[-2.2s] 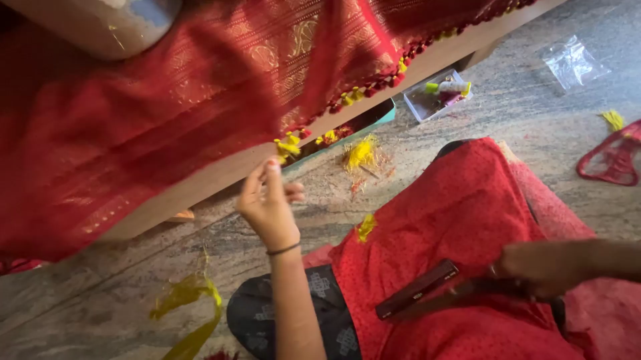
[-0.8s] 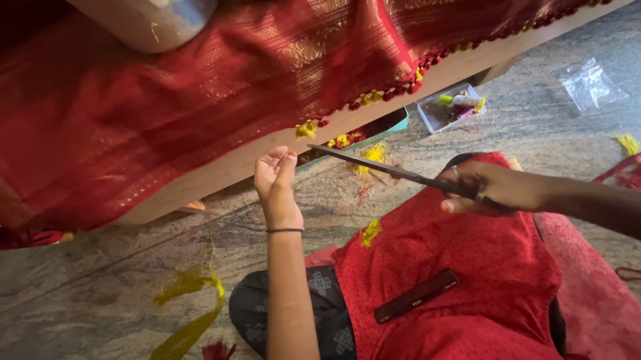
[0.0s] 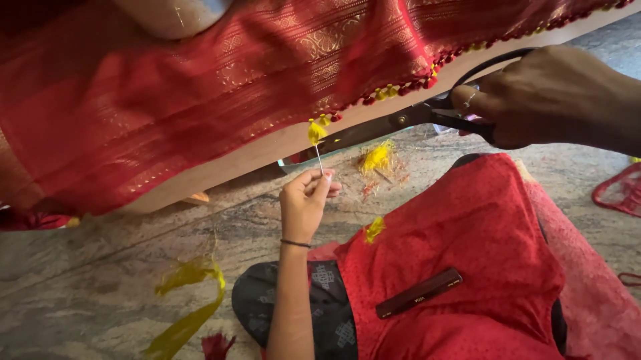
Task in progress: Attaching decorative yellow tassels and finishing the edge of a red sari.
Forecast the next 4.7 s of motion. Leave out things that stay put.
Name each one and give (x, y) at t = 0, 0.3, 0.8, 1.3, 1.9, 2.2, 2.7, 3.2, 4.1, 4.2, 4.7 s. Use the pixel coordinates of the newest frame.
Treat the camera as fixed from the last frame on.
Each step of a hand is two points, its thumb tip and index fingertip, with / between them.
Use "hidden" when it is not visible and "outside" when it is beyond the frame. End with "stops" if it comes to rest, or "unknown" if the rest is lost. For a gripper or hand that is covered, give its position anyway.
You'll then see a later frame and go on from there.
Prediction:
large black scissors: (426, 112) (418, 110) (421, 107) (414, 109) (479, 191) (507, 298) (477, 306) (477, 306) (477, 306) (477, 306) (472, 298)
dark brown comb: (419, 293) (419, 293) (419, 293) (419, 293) (419, 293) (419, 293) (408, 270) (350, 163) (412, 241) (443, 270) (460, 248)
silver needle: (319, 160) (318, 162) (317, 158) (319, 162) (362, 208) (380, 228) (408, 259) stops
left hand: (327, 175)/(333, 175) (325, 177)/(331, 175) (324, 175)/(332, 173) (325, 177)/(331, 175) (330, 204)/(339, 196) (402, 269)/(401, 275) (344, 193)/(346, 192) (309, 136)/(319, 133) (302, 133)/(306, 130) (304, 134)/(306, 134) (305, 131)/(308, 128)
right hand: (483, 112)/(474, 96) (477, 112)/(469, 101) (482, 107)/(470, 88) (480, 99)/(469, 90) (523, 200)/(496, 184) (543, 320)/(538, 306) (411, 300)/(405, 274) (388, 141)/(376, 155) (434, 228)/(434, 231) (452, 258)/(442, 258) (514, 314)/(503, 311)

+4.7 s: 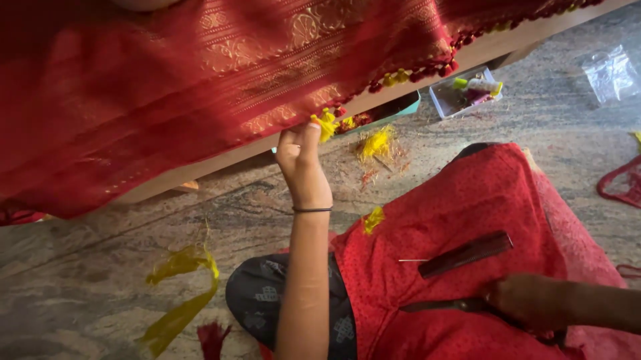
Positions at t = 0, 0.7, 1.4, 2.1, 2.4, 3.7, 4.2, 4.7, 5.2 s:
large black scissors: (479, 304) (482, 163) (437, 110) (433, 111) (434, 111) (495, 299) (480, 312) stops
left hand: (312, 126)/(315, 123) (327, 132)/(342, 128) (325, 138)/(339, 135) (324, 139)/(335, 137) (325, 139)/(338, 140) (310, 143)/(290, 147) (322, 144)/(312, 123) (320, 122)/(318, 113) (312, 124)/(315, 117)
right hand: (522, 323)/(510, 318) (523, 199)/(512, 179) (486, 147)/(494, 117) (491, 143)/(515, 108) (490, 144)/(512, 109) (537, 329)/(537, 312) (420, 234)/(411, 213) (365, 202)/(361, 192) (333, 119)/(338, 107)

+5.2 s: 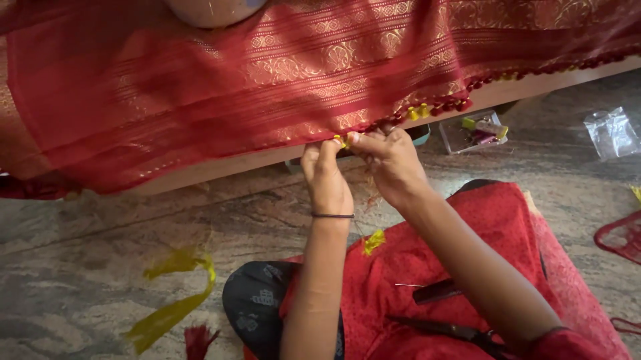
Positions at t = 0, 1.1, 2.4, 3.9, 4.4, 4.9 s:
red thread tassel on a needle: (300, 294) (300, 294) (300, 294) (300, 294) (300, 294) (308, 277)
red sari with gold border and tassels: (306, 78) (316, 82) (327, 78) (133, 158) stops
left hand: (333, 140)/(337, 134) (355, 147)/(352, 151) (355, 144)/(363, 142) (285, 252)/(293, 239) (268, 301)/(263, 297) (307, 305)/(302, 311)
right hand: (355, 138)/(360, 127) (497, 95)/(491, 91) (570, 66)/(550, 80) unknown

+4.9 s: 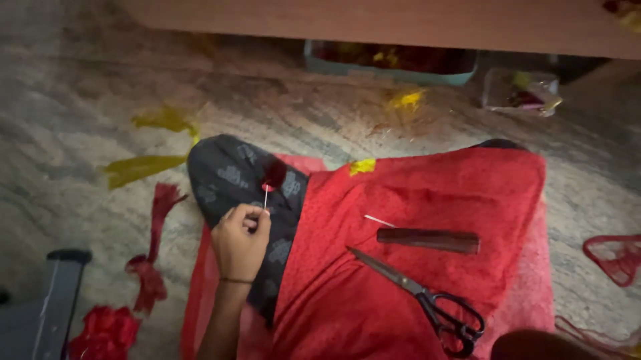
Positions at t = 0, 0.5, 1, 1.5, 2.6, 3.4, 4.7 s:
red thread tassel on a needle: (272, 177) (297, 211) (269, 85) (302, 62) (320, 106) hidden (285, 50)
left hand: (266, 210)/(260, 213) (262, 233)/(258, 235) (218, 106)/(212, 103) (242, 42)/(241, 36) (276, 10)/(282, 18) outside outside
right hand: (463, 91)/(481, 102) (349, 164)/(353, 161) (328, 174)/(324, 170) (309, 197)/(307, 194) (306, 59)/(310, 55) (299, 24)/(297, 17) outside

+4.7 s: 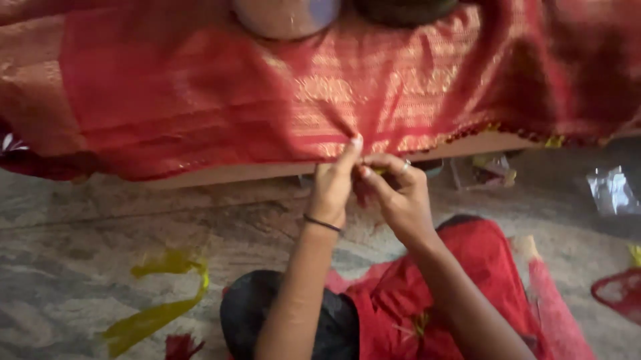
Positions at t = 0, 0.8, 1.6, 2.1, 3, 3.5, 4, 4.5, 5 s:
dark brown comb: (494, 333) (494, 333) (494, 333) (494, 333) (494, 333) (494, 333) (494, 333) (494, 333) (433, 224)
red thread tassel on a needle: (363, 192) (376, 193) (373, 185) (378, 167) (371, 135) (366, 190) (357, 193) (360, 190) (367, 187)
red sari with gold border and tassels: (330, 98) (330, 97) (330, 99) (334, 97) (334, 107) (337, 96) (330, 100) (333, 101) (347, 101)
left hand: (356, 141)/(368, 156) (357, 140)/(369, 149) (370, 165)/(377, 161) (367, 167)/(379, 160) (362, 172)/(355, 149) (359, 172)/(345, 173) (355, 186)/(347, 180) (353, 165)/(360, 171) (356, 161)/(367, 165)
right hand: (365, 169)/(361, 162) (370, 174)/(370, 174) (383, 139)/(382, 141) (398, 118)/(394, 118) (408, 58)/(404, 57) (378, 259)/(364, 250) (355, 164)/(345, 174) (401, 226)/(396, 198) (447, 243)/(430, 229)

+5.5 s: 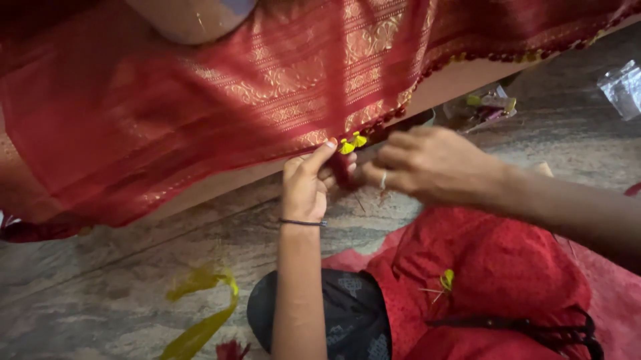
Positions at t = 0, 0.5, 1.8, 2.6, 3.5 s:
dark brown comb: (363, 178) (386, 152) (451, 269) stops
red thread tassel on a needle: (340, 170) (343, 164) (337, 178) (329, 166) (323, 164)
red sari with gold border and tassels: (285, 90) (276, 90) (276, 93) (277, 96) (274, 111)
left hand: (328, 143)/(341, 144) (327, 144)/(338, 146) (331, 173)/(339, 176) (332, 162)/(333, 161) (326, 161)/(328, 160)
right hand: (386, 166)/(363, 156) (392, 170)/(390, 165) (322, 157)/(321, 169) (360, 169)/(351, 158) (237, 58)/(203, 45)

